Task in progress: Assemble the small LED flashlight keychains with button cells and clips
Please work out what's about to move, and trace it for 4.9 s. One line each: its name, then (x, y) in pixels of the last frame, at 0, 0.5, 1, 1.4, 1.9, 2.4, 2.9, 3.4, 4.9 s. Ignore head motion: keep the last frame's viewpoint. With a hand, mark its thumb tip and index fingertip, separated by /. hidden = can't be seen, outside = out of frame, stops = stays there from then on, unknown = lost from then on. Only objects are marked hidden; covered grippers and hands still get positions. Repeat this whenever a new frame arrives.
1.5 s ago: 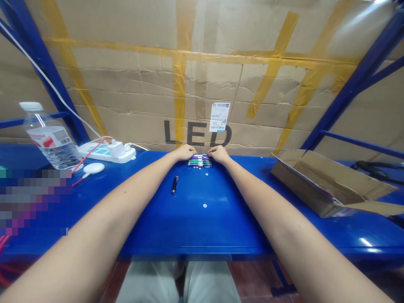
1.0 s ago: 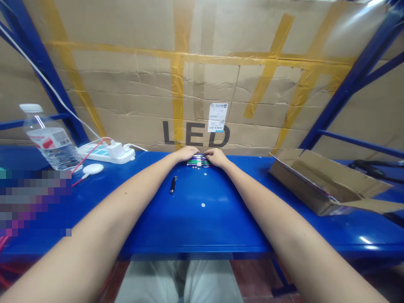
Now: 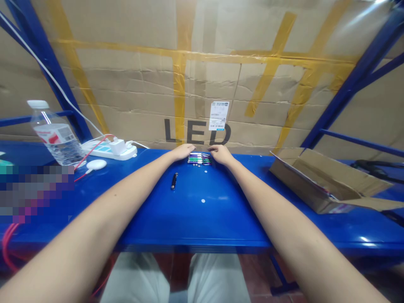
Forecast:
black mini flashlight body: (174, 181) (174, 181) (173, 167) (190, 161) (213, 153) (210, 154) (208, 163) (205, 172) (203, 169)
silver button cell: (193, 165) hidden hidden hidden hidden hidden hidden (192, 174) (201, 168)
left hand: (194, 147)/(196, 151) (182, 176)/(176, 172) (177, 170)/(178, 166) (190, 154)/(189, 154) (196, 169)/(205, 166) unknown
right hand: (212, 152)/(207, 150) (210, 153)/(205, 154) (207, 152)/(202, 153) (191, 163)/(190, 166) (213, 159)/(211, 156) (212, 160)/(209, 158) (210, 169)/(207, 168) (209, 180)/(207, 179) (204, 174)/(196, 171)

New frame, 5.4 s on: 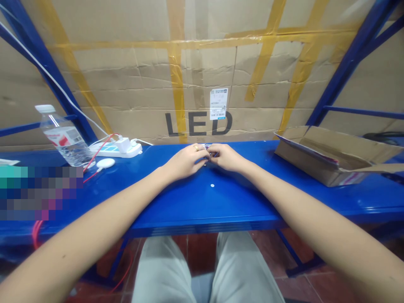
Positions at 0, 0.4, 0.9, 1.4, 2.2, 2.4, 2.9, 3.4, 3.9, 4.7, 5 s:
silver button cell: (202, 165) (202, 165) (202, 165) (200, 165) (208, 156) hidden hidden hidden hidden hidden hidden
silver button cell: (205, 165) (205, 165) (205, 165) (205, 165) (205, 165) (205, 165) (205, 165) (205, 165) (204, 164) (207, 156) hidden
left hand: (206, 159)/(209, 160) (200, 156)/(205, 154) (202, 165)/(204, 165) (199, 166)/(200, 167) (206, 157)/(209, 157) (207, 158)/(210, 159) (207, 158)/(210, 159) (202, 160)/(208, 160) (204, 166)/(205, 167) (204, 155)/(208, 157) (207, 157)/(209, 159)

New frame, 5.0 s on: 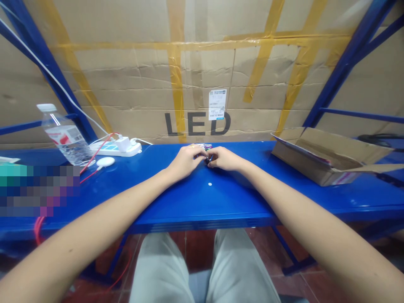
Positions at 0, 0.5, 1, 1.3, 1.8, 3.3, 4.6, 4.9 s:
black mini flashlight body: (208, 158) (205, 155) (187, 143) (178, 140) (178, 142) (193, 150) stops
small flashlight end cap: hidden hidden (181, 163) (181, 163) hidden (199, 148) stops
left hand: (205, 156)/(207, 158) (204, 158)/(205, 155) (187, 135)/(188, 134) (176, 131)/(176, 129) (181, 136)/(178, 134) (195, 147)/(196, 154) (196, 151)/(198, 155) (196, 150)/(198, 155)
right hand: (210, 165)/(206, 163) (207, 165)/(207, 164) (212, 154)/(209, 155) (211, 154)/(209, 157) (180, 163)/(182, 161) (202, 148)/(201, 154) (200, 153)/(205, 155) (203, 153)/(205, 153)

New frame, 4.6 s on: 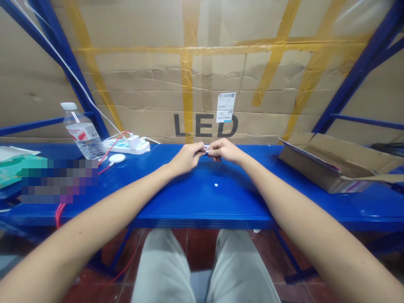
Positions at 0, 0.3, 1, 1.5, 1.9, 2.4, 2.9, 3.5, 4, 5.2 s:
black keychain clip: (251, 169) (251, 169) (251, 169) (248, 167) (219, 163) (214, 160) stops
right hand: (208, 154)/(212, 156) (211, 154)/(212, 154) (215, 141)/(217, 147) (243, 169)/(252, 169) (222, 165)/(222, 164) (210, 159)/(216, 158) (211, 158)/(215, 159) (213, 159)/(211, 161) (212, 159)/(214, 161) (212, 155)/(212, 158)

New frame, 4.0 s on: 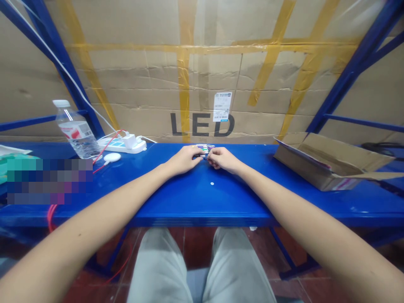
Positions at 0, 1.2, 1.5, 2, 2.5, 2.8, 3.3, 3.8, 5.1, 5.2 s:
black keychain clip: (208, 157) (209, 156) (212, 157) (211, 156) (211, 155) (211, 155) (210, 156) hidden (213, 151) (214, 151)
right hand: (208, 158)/(210, 160) (208, 154)/(209, 157) (208, 152)/(212, 154) (208, 154)/(211, 152) (206, 153)/(210, 154) (207, 152)/(210, 152) (206, 151)/(208, 153) (209, 154)/(209, 156) (214, 150)/(212, 150) (216, 147)/(215, 148)

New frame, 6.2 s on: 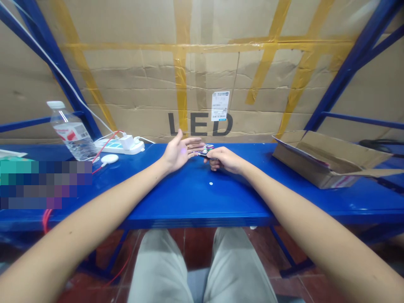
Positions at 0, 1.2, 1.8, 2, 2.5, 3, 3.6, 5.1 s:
left hand: (191, 130)/(205, 141) (179, 128)/(201, 140) (180, 128)/(202, 140) (180, 128)/(202, 140) (180, 129)/(202, 140) (181, 129)/(203, 141) (181, 130)/(203, 141) (198, 165)/(199, 164)
right hand: (205, 155)/(207, 161) (206, 158)/(206, 164) (206, 158)/(207, 163) (205, 158)/(207, 163) (205, 158)/(207, 163) (206, 157)/(209, 162) (206, 155)/(211, 162) (215, 166)/(212, 164)

